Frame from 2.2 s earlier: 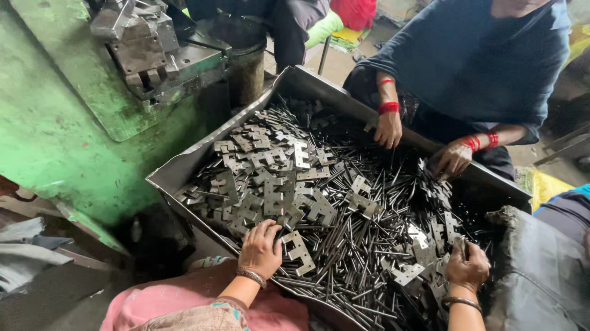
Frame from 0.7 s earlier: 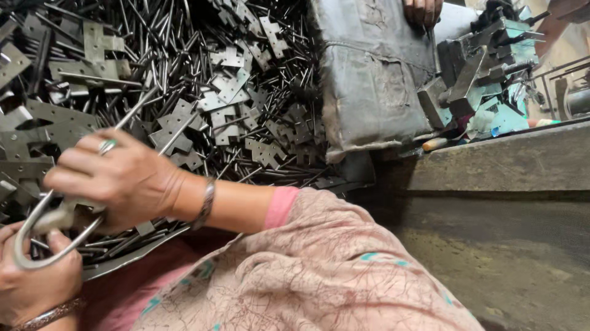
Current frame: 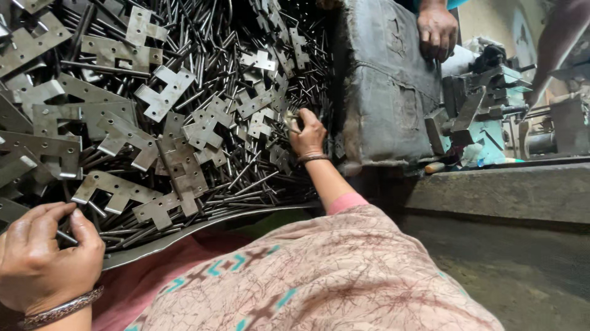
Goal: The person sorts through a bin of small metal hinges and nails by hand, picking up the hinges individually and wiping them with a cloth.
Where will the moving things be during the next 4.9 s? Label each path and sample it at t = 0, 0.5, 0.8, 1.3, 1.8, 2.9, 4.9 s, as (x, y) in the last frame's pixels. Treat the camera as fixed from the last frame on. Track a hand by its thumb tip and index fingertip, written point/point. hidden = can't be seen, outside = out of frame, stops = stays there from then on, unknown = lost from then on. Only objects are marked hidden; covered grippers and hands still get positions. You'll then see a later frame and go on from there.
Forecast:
U-shaped bent metal rod: (291, 120) (296, 103) (305, 112) (237, 112) (168, 74) (40, 247) hidden
steel hinge pin: (65, 236) (57, 223) (75, 233) (81, 234) (60, 237) hidden hidden
left hand: (66, 231)/(71, 226) (65, 222)/(66, 216) (77, 228)/(79, 223) (84, 223)/(84, 222) (68, 231)/(67, 229) (73, 186)/(54, 178) unknown
right hand: (293, 117)/(297, 114) (274, 98)/(284, 87) (307, 111)/(316, 118) (233, 113)/(242, 104) (147, 92)/(163, 62) (131, 260)/(92, 183) (326, 143)/(329, 133)

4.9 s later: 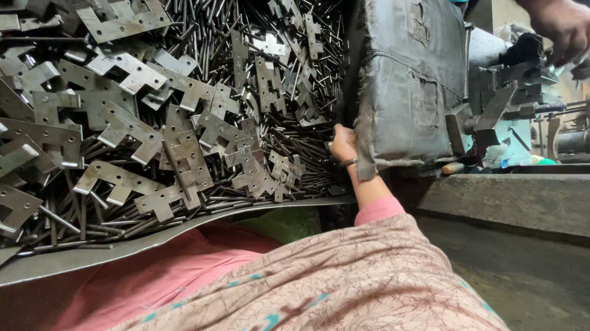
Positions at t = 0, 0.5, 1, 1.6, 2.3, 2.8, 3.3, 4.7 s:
notched steel hinge leaf: hidden hidden hidden hidden outside outside outside (437, 132)
notched steel hinge leaf: hidden hidden hidden hidden (197, 175) (207, 183) (183, 189) (429, 132)
right hand: (333, 141)/(336, 131) (324, 87)/(350, 77) (318, 105)/(334, 89) (316, 94)/(322, 83) (221, 140)/(210, 122) (226, 151)/(218, 137) (212, 160)/(199, 127) (162, 132)/(94, 82)

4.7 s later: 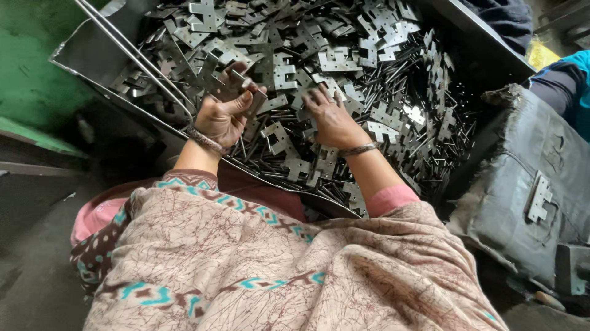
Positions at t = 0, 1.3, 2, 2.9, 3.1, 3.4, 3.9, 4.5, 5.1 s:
notched steel hinge leaf: (235, 87) (295, 141) (538, 165) (522, 184) (522, 184) (522, 184) hidden hidden hidden
notched steel hinge leaf: hidden hidden hidden (288, 122) (288, 125) (248, 108) (301, 151) (548, 171) (534, 207)
notched steel hinge leaf: hidden hidden hidden hidden (335, 142) (350, 144) (303, 158) (550, 170) (531, 206)
notched steel hinge leaf: hidden hidden hidden hidden hidden hidden hidden (183, 72) (268, 68)
left hand: (257, 97)/(252, 72) (270, 127)/(307, 135) (282, 156)/(272, 125) (280, 122)/(284, 115) (279, 123)/(282, 118) (256, 115)/(254, 108) (300, 122)/(314, 133) (209, 109)/(189, 92) (251, 94)/(247, 80)
right hand: (317, 132)/(306, 87) (291, 158)/(292, 133) (513, 172)/(534, 151) (334, 170)/(322, 132) (337, 166)/(323, 146) (351, 147)/(351, 137) (312, 156)/(313, 132) (531, 184)/(557, 170) (369, 181)/(371, 161)

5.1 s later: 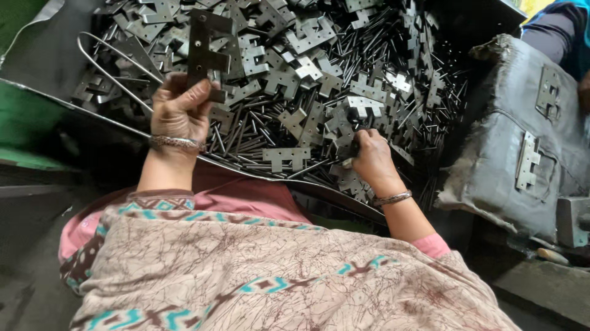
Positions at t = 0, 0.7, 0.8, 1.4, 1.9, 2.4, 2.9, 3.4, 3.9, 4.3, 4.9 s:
notched steel hinge leaf: (208, 55) (253, 124) (248, 111) (302, 131) (362, 114) (588, 142) (532, 163) (532, 163) (532, 163) hidden hidden
notched steel hinge leaf: (352, 145) (385, 137) (386, 136) (311, 130) (368, 113) (589, 142) (528, 162) (528, 162) (528, 162) hidden hidden
notched steel hinge leaf: hidden hidden hidden hidden hidden hidden hidden (214, 78) (234, 100) (278, 142) (519, 109)
notched steel hinge leaf: hidden hidden hidden hidden hidden hidden hidden (323, 105) (336, 120) (283, 146) (519, 109)
left hand: (210, 85)/(204, 70) (245, 126)/(241, 119) (247, 120)/(247, 112) (299, 134)/(291, 115) (133, 65)/(132, 64) (217, 116)/(194, 84) (249, 107)/(251, 104) (232, 93)/(243, 63) (245, 106)/(249, 98) (262, 114)/(286, 116) (197, 118)/(181, 78)
right hand: (355, 160)/(356, 139) (398, 122)/(400, 119) (394, 122)/(394, 116) (324, 141)/(322, 112) (379, 124)/(371, 105) (572, 159)/outside (324, 135)/(327, 92) (323, 116)/(315, 111) (335, 131)/(333, 110) (288, 165)/(285, 127) (507, 120)/(526, 101)

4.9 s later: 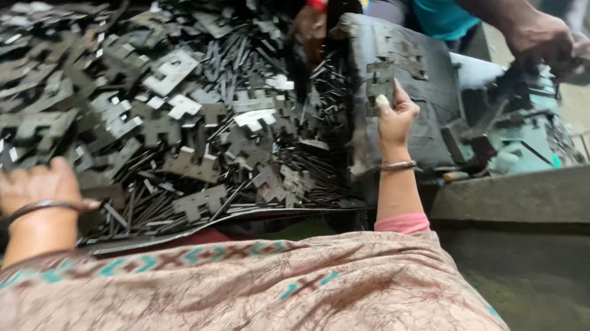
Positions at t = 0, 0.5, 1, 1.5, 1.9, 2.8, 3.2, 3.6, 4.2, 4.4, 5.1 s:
notched steel hinge leaf: (380, 87) (408, 121) (408, 121) (408, 121) hidden hidden hidden hidden hidden hidden hidden
notched steel hinge leaf: (380, 87) (405, 121) (405, 121) (405, 121) hidden hidden hidden hidden hidden hidden hidden
notched steel hinge leaf: hidden (110, 166) (79, 171) (133, 179) (202, 177) hidden hidden hidden hidden hidden hidden
notched steel hinge leaf: hidden hidden (264, 149) (257, 140) (215, 184) hidden hidden hidden hidden hidden hidden
left hand: (96, 207)/(57, 175) (99, 170)/(82, 158) (119, 179)/(102, 143) (154, 191)/(154, 178) (200, 169)/(210, 156) outside outside outside outside outside (28, 219)/outside
right hand: (377, 98)/(383, 78) (294, 132)/(294, 111) (268, 155)/(263, 144) (260, 149)/(255, 133) (225, 196)/(207, 163) unknown

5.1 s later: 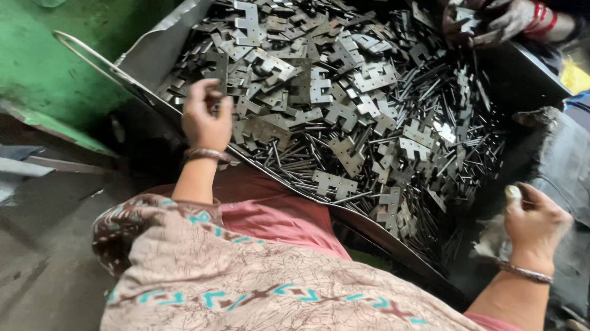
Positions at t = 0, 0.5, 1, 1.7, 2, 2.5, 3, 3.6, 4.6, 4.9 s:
notched steel hinge leaf: hidden hidden hidden (248, 111) (264, 122) (430, 136) (579, 217) hidden hidden hidden
notched steel hinge leaf: hidden (381, 151) (384, 122) (379, 113) (376, 109) (431, 141) (577, 217) hidden hidden hidden
notched steel hinge leaf: hidden hidden hidden hidden hidden hidden hidden (304, 110) (322, 135) (366, 156)
notched steel hinge leaf: hidden hidden hidden hidden hidden hidden hidden (441, 117) (412, 146) (376, 154)
steel hinge pin: hidden (263, 145) (299, 125) hidden hidden hidden hidden hidden hidden hidden
left hand: (223, 105)/(209, 92) (256, 143)/(266, 114) (292, 121)/(293, 118) (248, 122)/(250, 84) (265, 111)/(274, 85) (326, 144)/(317, 128) (276, 136)/(274, 117) (304, 114)/(309, 110) (333, 122)/(340, 119) (372, 162)/(369, 153)
right hand: (519, 196)/(524, 189) (369, 163)/(379, 142) (372, 129)/(375, 102) (344, 170)/(327, 159) (360, 131)/(361, 107) (441, 160)/(444, 137) (517, 169)/(548, 152) (433, 119)/(433, 112) (409, 160)/(417, 135) (378, 179)/(381, 153)

